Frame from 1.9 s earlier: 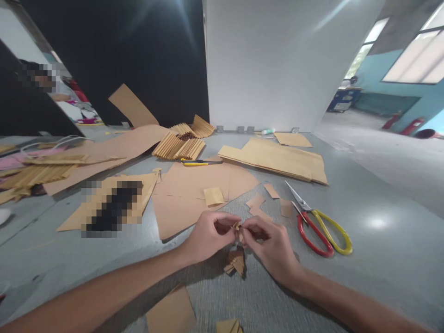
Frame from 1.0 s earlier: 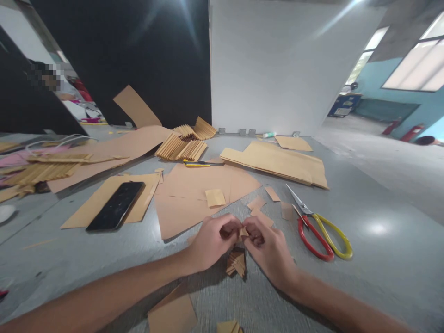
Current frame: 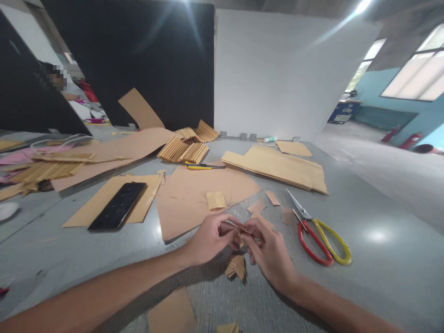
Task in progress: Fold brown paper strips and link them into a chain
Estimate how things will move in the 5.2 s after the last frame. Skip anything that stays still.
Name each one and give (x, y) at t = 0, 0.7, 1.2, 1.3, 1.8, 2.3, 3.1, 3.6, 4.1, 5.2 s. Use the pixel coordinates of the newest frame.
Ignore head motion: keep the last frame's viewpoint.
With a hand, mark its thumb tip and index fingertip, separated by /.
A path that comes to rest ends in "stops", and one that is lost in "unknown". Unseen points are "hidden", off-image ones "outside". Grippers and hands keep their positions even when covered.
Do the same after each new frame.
left hand: (245, 230)/(244, 231) (247, 238)/(244, 240) (241, 235)/(244, 238) (240, 234)/(244, 238) (240, 234)/(247, 233) (240, 239)/(246, 230) (235, 236)/(242, 235) (240, 232)/(245, 227) (239, 228)/(240, 231) (240, 223)/(241, 219)
right hand: (244, 234)/(242, 234) (248, 239)/(242, 238) (243, 240)/(242, 247) (243, 238)/(242, 245) (243, 236)/(245, 238) (244, 237)/(245, 239) (247, 241)/(245, 242) (244, 227)/(247, 232) (239, 234)/(241, 243) (246, 226)/(241, 226)

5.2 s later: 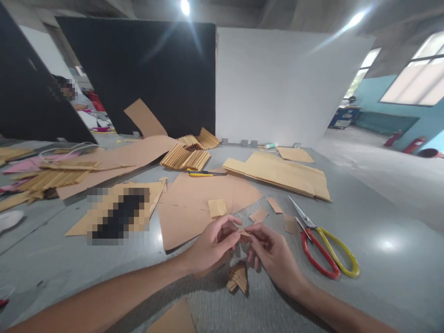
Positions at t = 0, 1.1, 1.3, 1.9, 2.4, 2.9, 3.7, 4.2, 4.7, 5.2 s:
small folded brown paper strip: (245, 235) (250, 244) (250, 242) (241, 237) (244, 236) (241, 239) (243, 238) (247, 243) (245, 250) (244, 245)
left hand: (243, 233)/(244, 227) (250, 254)/(242, 257) (248, 248)/(243, 243) (242, 231)/(243, 235) (244, 237)/(246, 243) (244, 239)/(241, 237) (244, 239)/(245, 239) (246, 242)/(248, 241) (244, 249)/(249, 247) (246, 241)/(252, 240)
right hand: (248, 236)/(244, 235) (255, 230)/(249, 236) (256, 229)/(251, 232) (249, 244)/(242, 238) (245, 241)/(246, 240) (244, 242)/(245, 243) (248, 243)/(240, 241) (251, 242)/(249, 245) (253, 248)/(249, 256) (251, 244)/(250, 251)

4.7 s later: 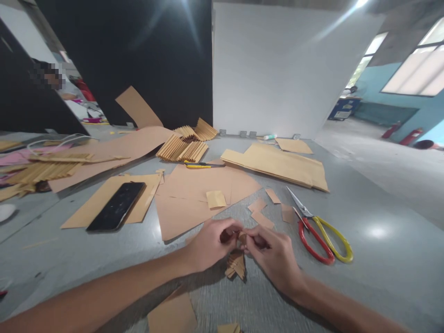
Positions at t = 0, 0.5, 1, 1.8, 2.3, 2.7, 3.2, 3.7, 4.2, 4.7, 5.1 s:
small folded brown paper strip: (242, 239) (241, 234) (244, 231) (243, 228) (239, 230) (242, 231) (242, 231) (240, 231) (243, 228) stops
left hand: (241, 238)/(247, 236) (243, 231)/(249, 229) (244, 231)/(242, 248) (245, 232)/(244, 235) (236, 229)/(237, 234) (238, 232)/(237, 239) (239, 230)/(233, 240) (238, 234)/(234, 244) (241, 238)/(237, 247) (241, 233)/(238, 239) (243, 234)/(243, 242)
right hand: (251, 237)/(246, 245) (249, 233)/(248, 240) (250, 230)/(249, 237) (248, 231)/(244, 237) (246, 234)/(246, 245) (246, 232)/(245, 241) (245, 229)/(247, 237) (244, 233)/(243, 242) (246, 232)/(248, 239) (247, 232)/(247, 238) (247, 228)/(247, 233)

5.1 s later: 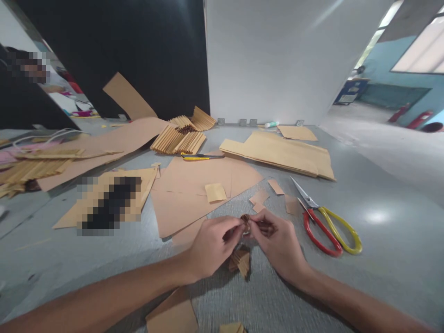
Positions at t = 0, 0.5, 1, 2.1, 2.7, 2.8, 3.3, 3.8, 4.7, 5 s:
left hand: (245, 229)/(244, 237) (241, 224)/(246, 218) (239, 228)/(247, 223) (240, 228)/(245, 228) (237, 228)/(242, 230) (238, 229)/(242, 231) (236, 226)/(243, 222) (244, 234)/(243, 228) (244, 216)/(243, 218) (250, 225)/(242, 223)
right hand: (249, 223)/(249, 228) (250, 226)/(248, 230) (250, 231)/(248, 235) (247, 228)/(247, 231) (247, 234)/(244, 233) (247, 234)/(244, 233) (247, 230)/(245, 225) (251, 227)/(246, 219) (246, 224)/(246, 215) (251, 225)/(246, 230)

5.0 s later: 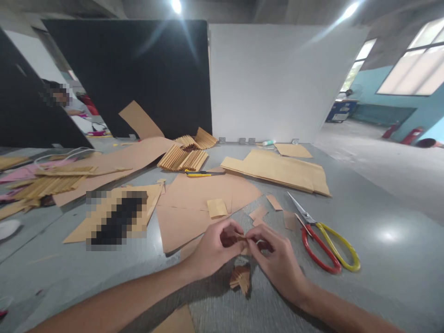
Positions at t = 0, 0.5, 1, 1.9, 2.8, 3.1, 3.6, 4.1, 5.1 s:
left hand: (250, 239)/(243, 238) (247, 240)/(236, 243) (245, 242)/(240, 235) (244, 243)/(246, 250) (244, 240)/(248, 242) (241, 240)/(246, 243) (241, 242)/(247, 245) stops
right hand: (251, 240)/(247, 245) (254, 241)/(250, 247) (251, 250)/(240, 251) (251, 242)/(244, 244) (245, 244)/(246, 243) (246, 242)/(246, 242) (245, 242)/(245, 242) (246, 241)/(246, 242) (252, 244)/(243, 247)

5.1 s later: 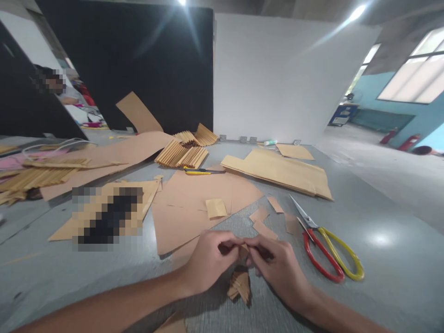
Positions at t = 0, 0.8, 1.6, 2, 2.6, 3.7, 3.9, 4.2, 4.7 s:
small folded brown paper strip: (243, 248) (240, 248) (244, 247) (244, 247) (244, 246) (247, 251) (248, 251) (255, 245) (255, 250)
left hand: (241, 247)/(248, 251) (243, 245)/(246, 246) (245, 248)/(244, 249) (238, 248)/(245, 249) (243, 241)/(244, 246) (246, 245)/(257, 248) (246, 246)/(256, 248) (245, 252)/(260, 248) (248, 250)/(254, 252)
right hand: (252, 249)/(243, 251) (248, 250)/(237, 244) (250, 248)/(243, 247) (247, 245)/(243, 246) (251, 250)/(246, 254) (254, 252)/(257, 255) (253, 251)/(255, 255) stops

